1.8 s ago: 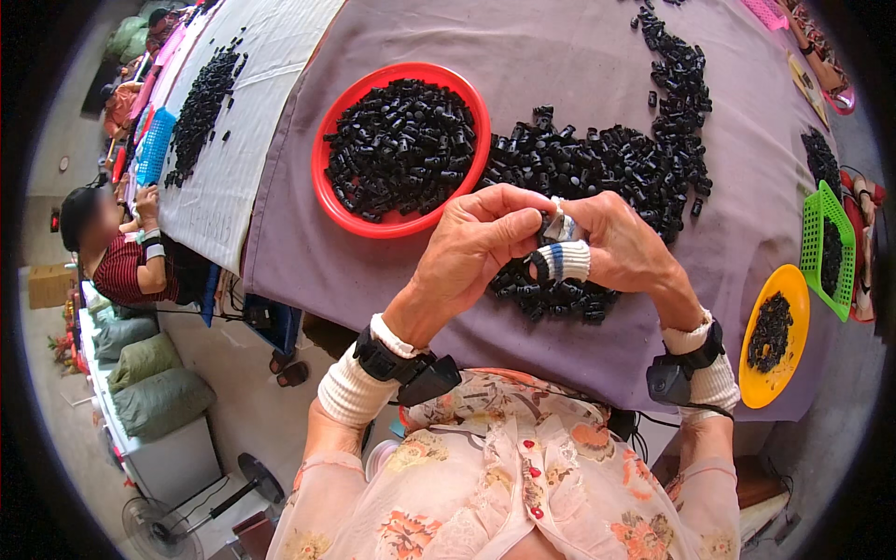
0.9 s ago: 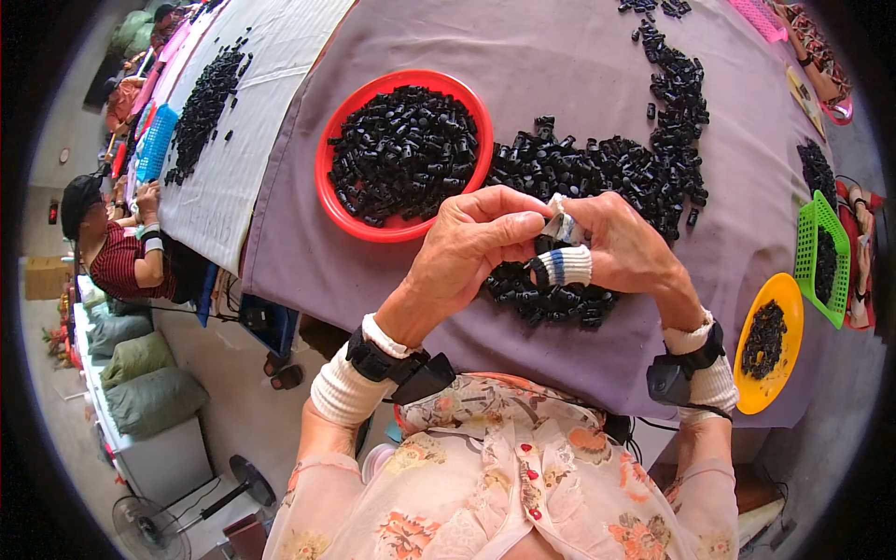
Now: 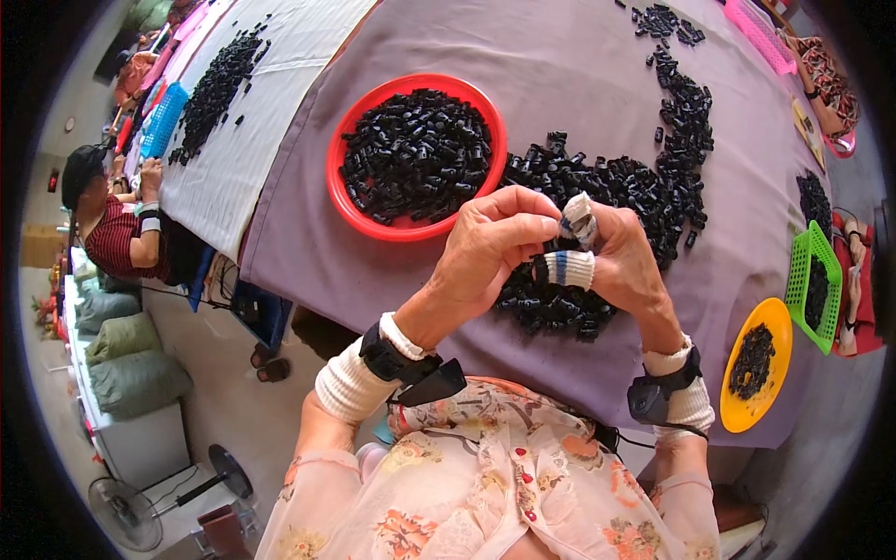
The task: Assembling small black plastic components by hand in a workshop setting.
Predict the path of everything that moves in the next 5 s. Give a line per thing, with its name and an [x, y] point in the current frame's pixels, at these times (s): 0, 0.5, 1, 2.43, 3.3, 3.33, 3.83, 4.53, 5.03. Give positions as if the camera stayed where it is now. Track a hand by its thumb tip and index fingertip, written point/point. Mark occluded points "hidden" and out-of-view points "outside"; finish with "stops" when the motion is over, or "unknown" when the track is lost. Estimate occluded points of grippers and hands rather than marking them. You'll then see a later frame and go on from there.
small black plastic part: [554, 241] [545, 239] [544, 237] [546, 243] [550, 245] [550, 245] [547, 243] [485, 206] [396, 160]
left hand: [547, 225]/[551, 208] [535, 216]/[547, 209] [524, 217]/[548, 209] [529, 223]/[552, 217] [535, 226]/[553, 221] [534, 226]/[552, 221] [533, 224]/[549, 214] [471, 196]/[486, 182] [389, 144]/[392, 135]
right hand: [544, 265]/[565, 240] [541, 256]/[559, 235] [539, 271]/[559, 241] [535, 280]/[567, 248] [540, 280]/[563, 258] [540, 280]/[565, 256] [540, 274]/[565, 252] [545, 261]/[570, 261] [613, 244]/[622, 247]

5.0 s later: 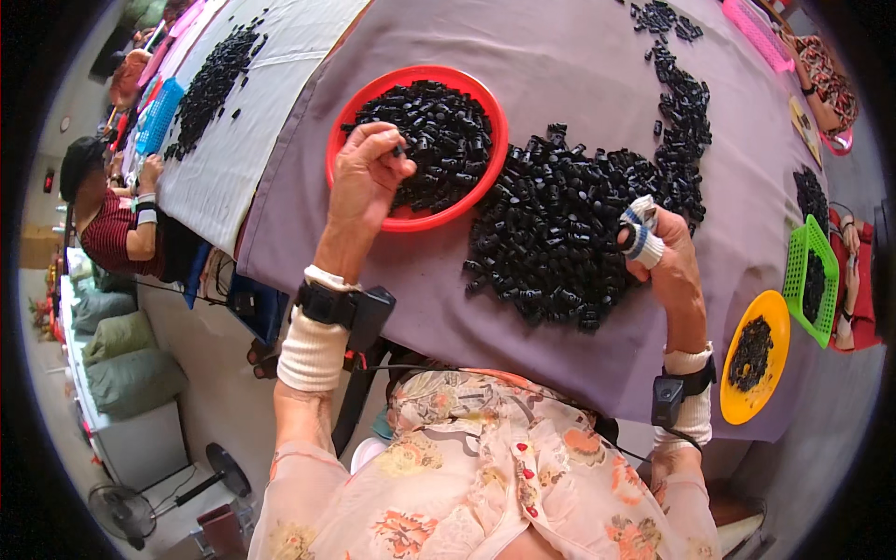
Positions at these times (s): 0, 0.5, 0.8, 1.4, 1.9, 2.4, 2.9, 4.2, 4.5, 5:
small black plastic part: hidden hidden hidden [548, 203] [536, 203] [547, 214] [536, 209] [538, 224] stops
left hand: [391, 134]/[394, 125] [533, 226]/[533, 210] [536, 235]/[539, 219] [527, 198]/[541, 181] [514, 199]/[531, 176] [533, 201]/[543, 183] [518, 193]/[534, 172] [520, 209]/[539, 193] [520, 209]/[539, 193] [527, 211]/[541, 201]
right hand: [616, 234]/[625, 237] [619, 235]/[626, 240] [613, 243]/[618, 248] [558, 234]/[568, 215] [542, 237]/[555, 217] [538, 239]/[559, 212] [541, 234]/[556, 212] [533, 260]/[561, 235] [534, 261]/[562, 235] [532, 258]/[554, 239]

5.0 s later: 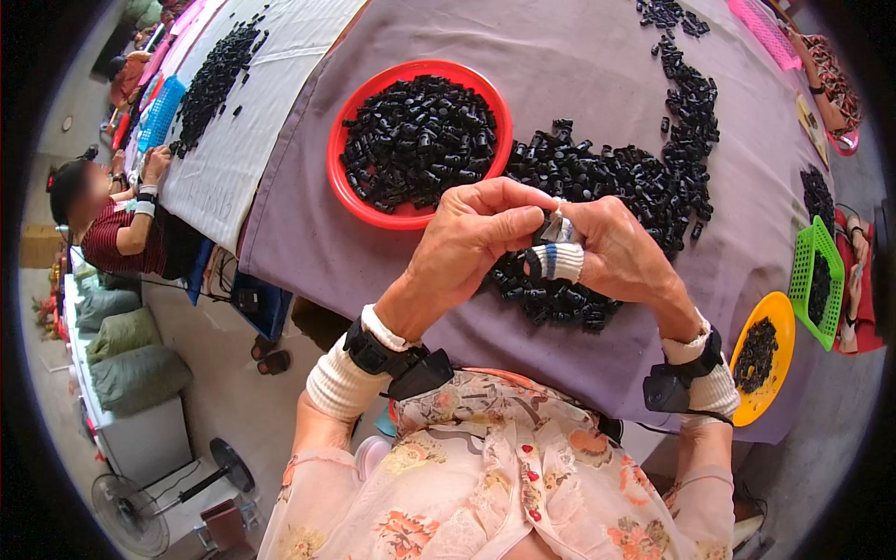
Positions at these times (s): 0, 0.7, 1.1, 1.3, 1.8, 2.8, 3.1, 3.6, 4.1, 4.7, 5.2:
left hand: [532, 211]/[547, 200] [532, 210]/[549, 196] [534, 215]/[551, 199] [537, 217]/[551, 202] [537, 209]/[552, 199] [531, 207]/[548, 196] [538, 217]/[551, 196] [535, 207]/[552, 197] [536, 211]/[548, 201] [480, 168]/[480, 150] [537, 295]/[543, 275]
right hand: [537, 258]/[560, 239] [544, 268]/[578, 240] [545, 270]/[575, 243] [545, 273]/[574, 245] [543, 269]/[573, 244] [543, 266]/[568, 235] [547, 263]/[568, 232] [546, 263]/[565, 231] [539, 268]/[562, 240] [639, 217]/[647, 225] [622, 237]/[632, 243]

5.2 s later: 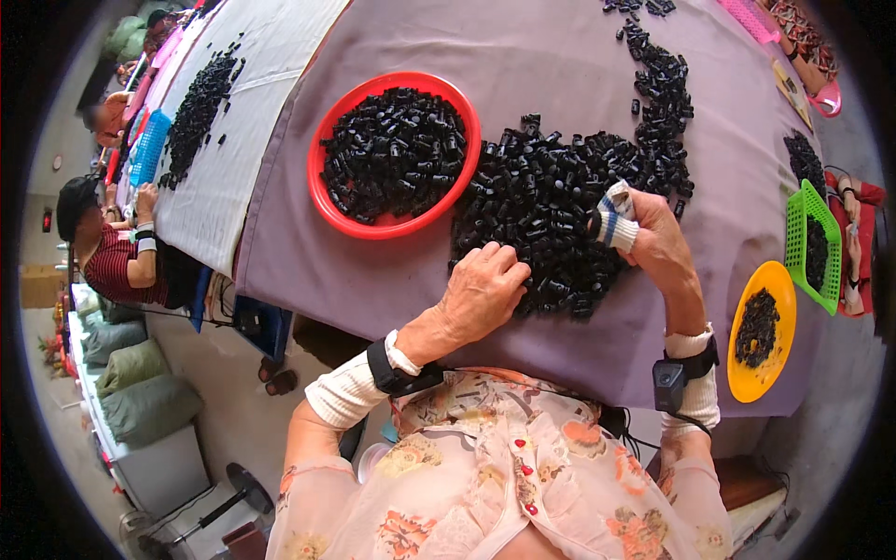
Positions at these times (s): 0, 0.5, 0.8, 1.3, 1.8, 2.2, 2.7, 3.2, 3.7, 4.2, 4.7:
small black plastic part: hidden [543, 201] [543, 182] [521, 158] [518, 174] [518, 166] [518, 176] [524, 189] [522, 195] [517, 181] [520, 188]
left hand: [521, 291]/[524, 270] [542, 215]/[544, 186] [537, 197]/[547, 166] [495, 152]/[511, 135] [489, 161]/[514, 141] [504, 167]/[517, 140] [491, 168]/[515, 144] [499, 178]/[518, 155] [498, 182]/[519, 159] [515, 187]/[520, 163] [503, 187]/[511, 161]
right hand: [597, 223]/[608, 228] [558, 215]/[565, 203] [555, 199]/[564, 189] [527, 189]/[539, 164] [527, 207]/[547, 177] [524, 198]/[546, 170] [520, 208]/[540, 177] [519, 228]/[545, 197] [520, 231]/[544, 204] [518, 225]/[540, 196] [517, 220]/[537, 190]

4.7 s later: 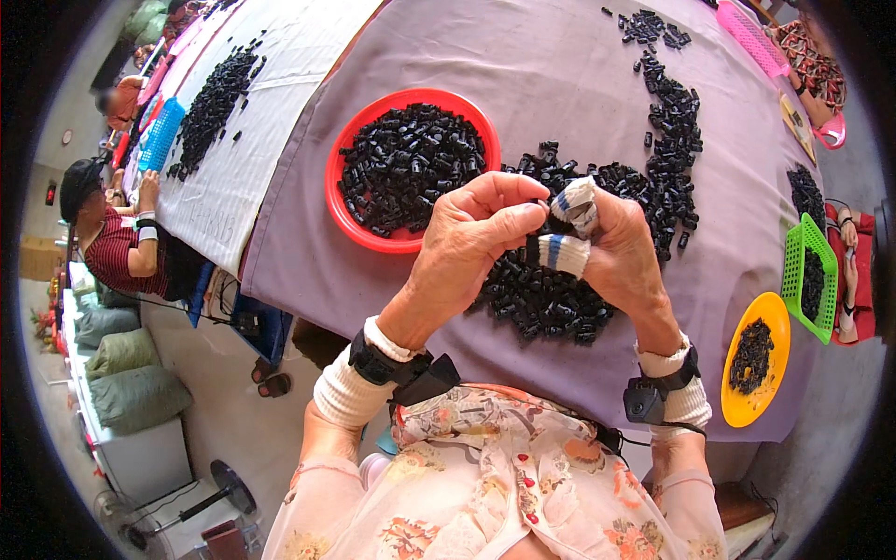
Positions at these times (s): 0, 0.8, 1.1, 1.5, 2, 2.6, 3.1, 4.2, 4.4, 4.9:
small black plastic part: [543, 214] [540, 214] [540, 221] [539, 219] [533, 217] [546, 235] stops
left hand: [529, 212]/[537, 188] [528, 213]/[534, 195] [527, 210]/[533, 194] [521, 212]/[528, 188] [510, 204]/[530, 191] [523, 210]/[547, 202] [529, 217]/[547, 208] [531, 217]/[552, 213] stops
right hand: [537, 244]/[558, 217] [545, 239]/[556, 219] [541, 241]/[551, 216] [539, 244]/[547, 217] [543, 255]/[562, 236] [533, 274]/[555, 242] [530, 266]/[550, 242] [534, 277]/[554, 250] [533, 276]/[548, 254] [536, 278]/[554, 264]

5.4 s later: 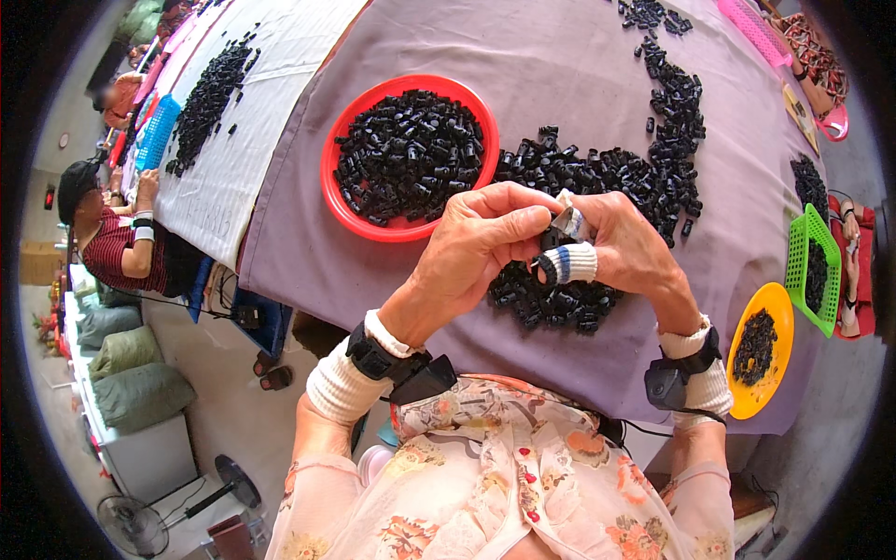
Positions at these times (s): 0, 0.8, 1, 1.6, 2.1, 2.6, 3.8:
right hand: [537, 270]/[571, 240] [539, 264]/[570, 238] [539, 267]/[569, 238] [539, 264]/[568, 237] [540, 266]/[562, 242] [540, 251]/[556, 235] [530, 263]/[553, 235]

